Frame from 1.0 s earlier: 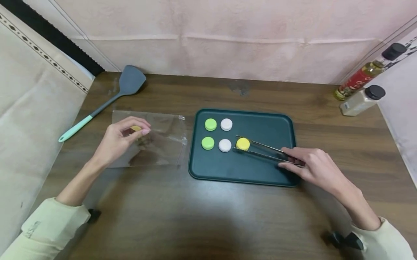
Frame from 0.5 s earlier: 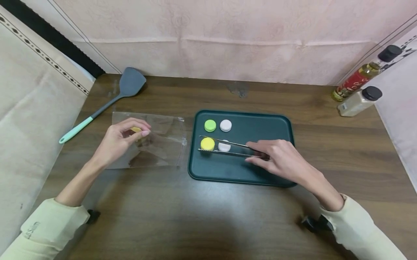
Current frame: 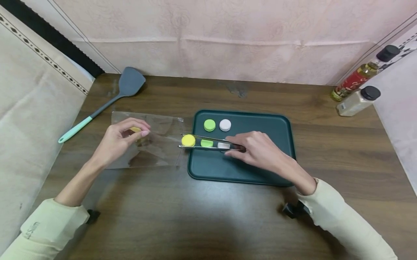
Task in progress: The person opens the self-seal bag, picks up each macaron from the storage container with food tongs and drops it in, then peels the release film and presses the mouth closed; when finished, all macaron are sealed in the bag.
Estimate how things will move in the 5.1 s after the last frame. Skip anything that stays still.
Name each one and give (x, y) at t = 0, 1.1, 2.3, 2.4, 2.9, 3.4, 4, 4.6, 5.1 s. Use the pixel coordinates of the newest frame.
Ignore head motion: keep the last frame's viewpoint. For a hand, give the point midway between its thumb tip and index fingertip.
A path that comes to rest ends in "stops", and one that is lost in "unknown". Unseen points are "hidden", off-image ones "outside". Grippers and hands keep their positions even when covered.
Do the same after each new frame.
metal food tongs: (212, 144) (164, 143) (158, 142) (167, 140) (222, 143) (261, 155) (253, 155) (243, 153) (231, 146)
yellow macaron: (188, 141) (138, 144) (129, 147) stops
white macaron: (223, 146) (223, 146) (223, 146) (223, 146) (223, 146) (223, 146) (225, 146) (212, 145) (198, 139)
right hand: (224, 148) (171, 143) (164, 143) (173, 142) (238, 149) (270, 163) (264, 163) (254, 159) (241, 150)

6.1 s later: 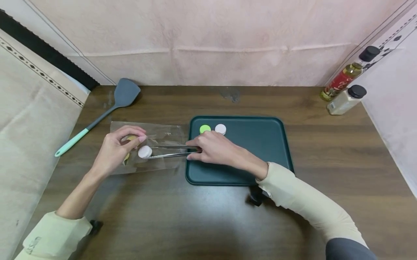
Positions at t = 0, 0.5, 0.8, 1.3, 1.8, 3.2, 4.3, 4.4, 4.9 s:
metal food tongs: (175, 151) (163, 150) (164, 150) (183, 147) (240, 142) (250, 138) (217, 145) (212, 145) (188, 141)
white macaron: (145, 152) (135, 152) stops
white macaron: (220, 129) (220, 129) (220, 129) (220, 129) (220, 129) (221, 130) (185, 141) (180, 141) (158, 138)
right hand: (185, 152) (173, 153) (172, 152) (194, 149) (250, 146) (259, 143) (229, 148) (223, 147) (199, 144)

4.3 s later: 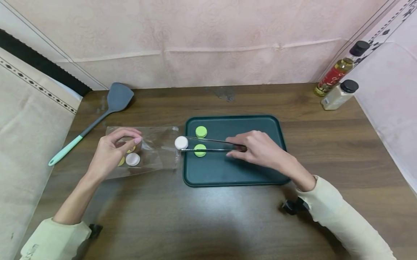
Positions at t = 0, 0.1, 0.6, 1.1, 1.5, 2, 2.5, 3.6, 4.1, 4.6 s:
metal food tongs: (214, 146) (208, 146) (183, 143) (167, 143) (166, 141) (188, 143) (230, 141) (230, 158) (218, 155) (191, 152)
white macaron: (181, 143) (175, 144) (153, 142) (140, 143) stops
green macaron: (200, 150) (200, 150) (200, 150) (200, 150) (200, 150) (200, 150) (200, 150) (200, 150) (186, 149) (160, 151)
right hand: (225, 148) (219, 148) (195, 146) (176, 144) (176, 145) (201, 145) (241, 148) (239, 161) (229, 158) (202, 155)

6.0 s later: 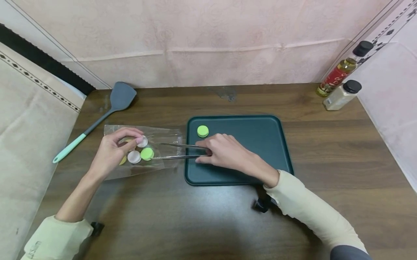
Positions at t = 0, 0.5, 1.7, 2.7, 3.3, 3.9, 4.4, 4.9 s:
metal food tongs: (182, 151) (228, 136) (229, 138) (185, 144) (176, 140) (196, 143) (288, 141) (316, 156)
green macaron: (203, 131) (203, 131) (202, 131) (159, 143) (152, 138) stops
right hand: (195, 155) (238, 141) (239, 142) (195, 145) (186, 142) (209, 146) (298, 156) (323, 162)

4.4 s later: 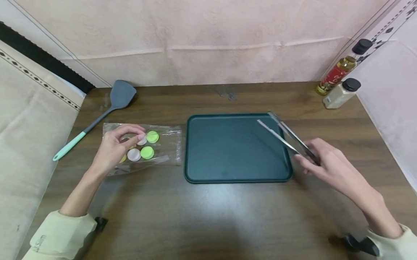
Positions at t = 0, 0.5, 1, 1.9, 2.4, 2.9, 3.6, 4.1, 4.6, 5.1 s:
metal food tongs: (287, 139) (316, 154) (318, 154) (315, 160) stops
clear self-seal bag: (145, 147) (145, 148) (146, 147) (146, 147) (147, 145) (148, 144) (146, 143) (153, 151) (163, 159) (195, 180)
yellow macaron: (123, 158) (123, 158) (123, 158) (123, 158) (123, 158) (124, 160) (127, 162) (153, 166) hidden hidden
yellow macaron: (130, 144) (130, 144) (130, 144) (130, 144) (130, 144) (131, 141) (132, 147) (146, 154) (149, 179) hidden
white macaron: (134, 155) (134, 155) (134, 155) (134, 155) (134, 155) (134, 153) (140, 156) (160, 157) (178, 175) (211, 206)
white macaron: (141, 140) (141, 140) (141, 140) (141, 140) (141, 140) (141, 137) (142, 140) (143, 148) (151, 169) (177, 207)
green macaron: (147, 152) (147, 152) (147, 152) (147, 152) (147, 152) (147, 151) (150, 149) (161, 148) (181, 170) (221, 196)
green macaron: (152, 136) (152, 136) (152, 136) (152, 136) (152, 136) (153, 136) (152, 134) (143, 141) (165, 172) (196, 203)
left hand: (143, 135) (143, 135) (146, 136) (164, 120) (167, 125) (167, 124) (153, 118) (128, 123) (130, 137) (140, 174)
right hand: (297, 154) (322, 160) (330, 166) (235, 187) (153, 175) (153, 162) (151, 163) (177, 159) (199, 168) (245, 187)

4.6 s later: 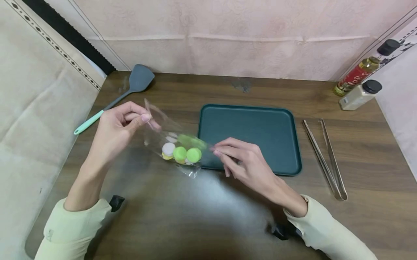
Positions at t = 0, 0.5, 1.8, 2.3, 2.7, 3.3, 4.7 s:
clear self-seal bag: (179, 142) (210, 161) (242, 173) (234, 177) (235, 176) (235, 179) (240, 173)
yellow macaron: (167, 156) hidden (236, 199) (233, 198) (232, 197) (233, 197) (236, 199)
white macaron: (192, 157) (223, 185) (257, 186) (253, 185) (254, 184) (253, 184) (256, 186)
white macaron: (168, 149) (195, 180) (231, 190) (227, 189) (227, 189) (227, 189) (230, 191)
green macaron: (194, 155) (233, 178) (260, 173) hidden hidden hidden (258, 173)
green macaron: (180, 154) (210, 180) (242, 183) stops
left hand: (149, 118) (159, 151) (228, 143) (222, 143) (221, 142) (218, 149) (222, 151)
right hand: (212, 154) (257, 171) unknown

